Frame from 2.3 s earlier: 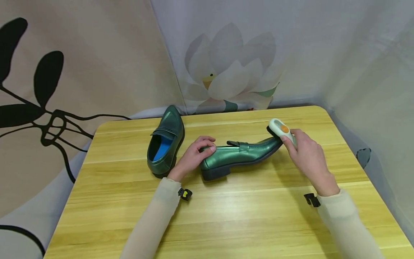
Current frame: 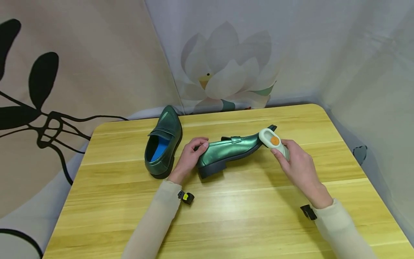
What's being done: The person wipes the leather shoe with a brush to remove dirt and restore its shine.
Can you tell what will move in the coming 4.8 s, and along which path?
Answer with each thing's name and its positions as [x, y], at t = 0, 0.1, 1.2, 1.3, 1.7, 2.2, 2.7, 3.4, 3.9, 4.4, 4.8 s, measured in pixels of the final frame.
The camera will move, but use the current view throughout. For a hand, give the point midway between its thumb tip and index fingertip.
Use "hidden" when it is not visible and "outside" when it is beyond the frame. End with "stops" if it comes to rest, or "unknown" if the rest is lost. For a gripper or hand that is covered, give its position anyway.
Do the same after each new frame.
white shoe brush with orange button: [274, 142] [276, 139] [284, 113] [282, 114] [268, 125] [262, 131] [241, 141] [226, 153] [219, 164] [222, 163] [231, 158]
right hand: [273, 147] [274, 146] [285, 117] [283, 117] [270, 128] [262, 134] [241, 145] [226, 156] [220, 163] [223, 164] [229, 160]

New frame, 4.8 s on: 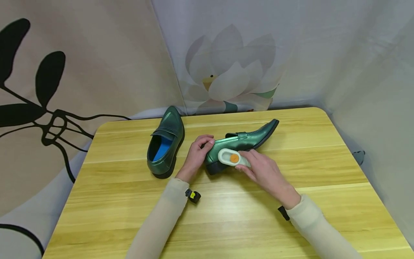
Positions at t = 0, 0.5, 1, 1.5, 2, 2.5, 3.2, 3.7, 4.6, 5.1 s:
white shoe brush with orange button: [233, 159] [234, 162] [233, 162] [237, 161] [249, 155] [256, 153] [255, 147] [242, 149] [264, 145] [269, 147]
right hand: [231, 161] [234, 163] [234, 163] [238, 161] [249, 157] [256, 155] [254, 151] [242, 151] [264, 149] [270, 149]

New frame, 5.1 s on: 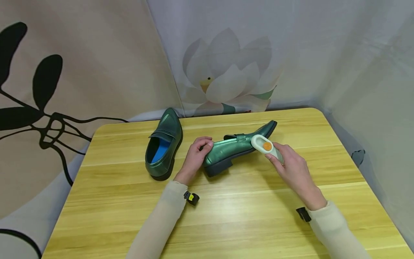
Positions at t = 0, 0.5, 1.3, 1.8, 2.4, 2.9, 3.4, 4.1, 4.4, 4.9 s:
green leather loafer: [239, 147] [239, 147] [239, 149] [241, 151] [241, 151] [241, 155] [241, 155] [240, 148] stops
white shoe brush with orange button: [267, 147] [282, 133] [259, 144] [280, 132] [285, 135] [283, 142] [284, 144] [262, 149] [248, 145] [245, 148]
left hand: [210, 143] [210, 144] [213, 147] [215, 150] [215, 151] [213, 161] [216, 154] [217, 149] stops
right hand: [267, 150] [281, 136] [261, 146] [280, 135] [284, 137] [284, 143] [284, 146] [260, 154] [248, 150] [245, 152]

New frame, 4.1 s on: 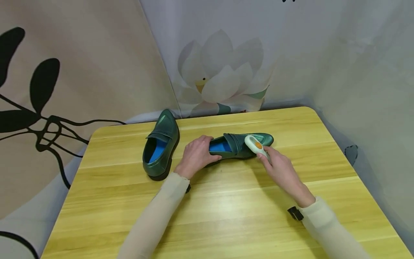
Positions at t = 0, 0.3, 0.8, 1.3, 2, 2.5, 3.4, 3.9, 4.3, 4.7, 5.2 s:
white shoe brush with orange button: [257, 147] [243, 143] [241, 146] [234, 133] [242, 140] [245, 141] [243, 136] [249, 143] [245, 133] [254, 147] [264, 142]
right hand: [255, 151] [243, 147] [241, 149] [234, 139] [242, 144] [244, 144] [242, 141] [247, 147] [244, 137] [253, 151] [263, 146]

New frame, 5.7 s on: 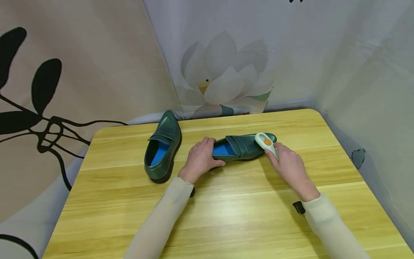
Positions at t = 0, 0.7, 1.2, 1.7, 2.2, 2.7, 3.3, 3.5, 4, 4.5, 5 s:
green leather loafer: [237, 147] [237, 147] [237, 147] [237, 147] [237, 147] [237, 148] [242, 134] [242, 136] [242, 140] [243, 146] [244, 146]
white shoe brush with orange button: [267, 144] [251, 137] [275, 136] [280, 137] [280, 137] [288, 138] [291, 131] [291, 131] [291, 132] [287, 135] [265, 135]
left hand: [216, 152] [216, 152] [216, 152] [216, 152] [216, 152] [214, 153] [216, 139] [217, 140] [220, 148] [213, 151] [212, 152]
right hand: [266, 147] [251, 141] [274, 141] [280, 142] [280, 142] [288, 141] [291, 136] [291, 136] [291, 138] [286, 139] [265, 140]

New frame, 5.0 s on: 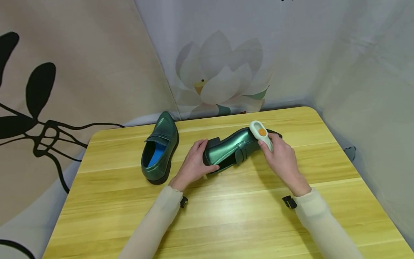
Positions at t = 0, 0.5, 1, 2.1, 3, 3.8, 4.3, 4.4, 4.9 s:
white shoe brush with orange button: [261, 134] [283, 137] [250, 139] [247, 140] [255, 138] [275, 134] [249, 138] [248, 139] [228, 157]
right hand: [262, 138] [281, 142] [251, 142] [249, 143] [254, 141] [276, 137] [250, 141] [249, 142] [231, 159]

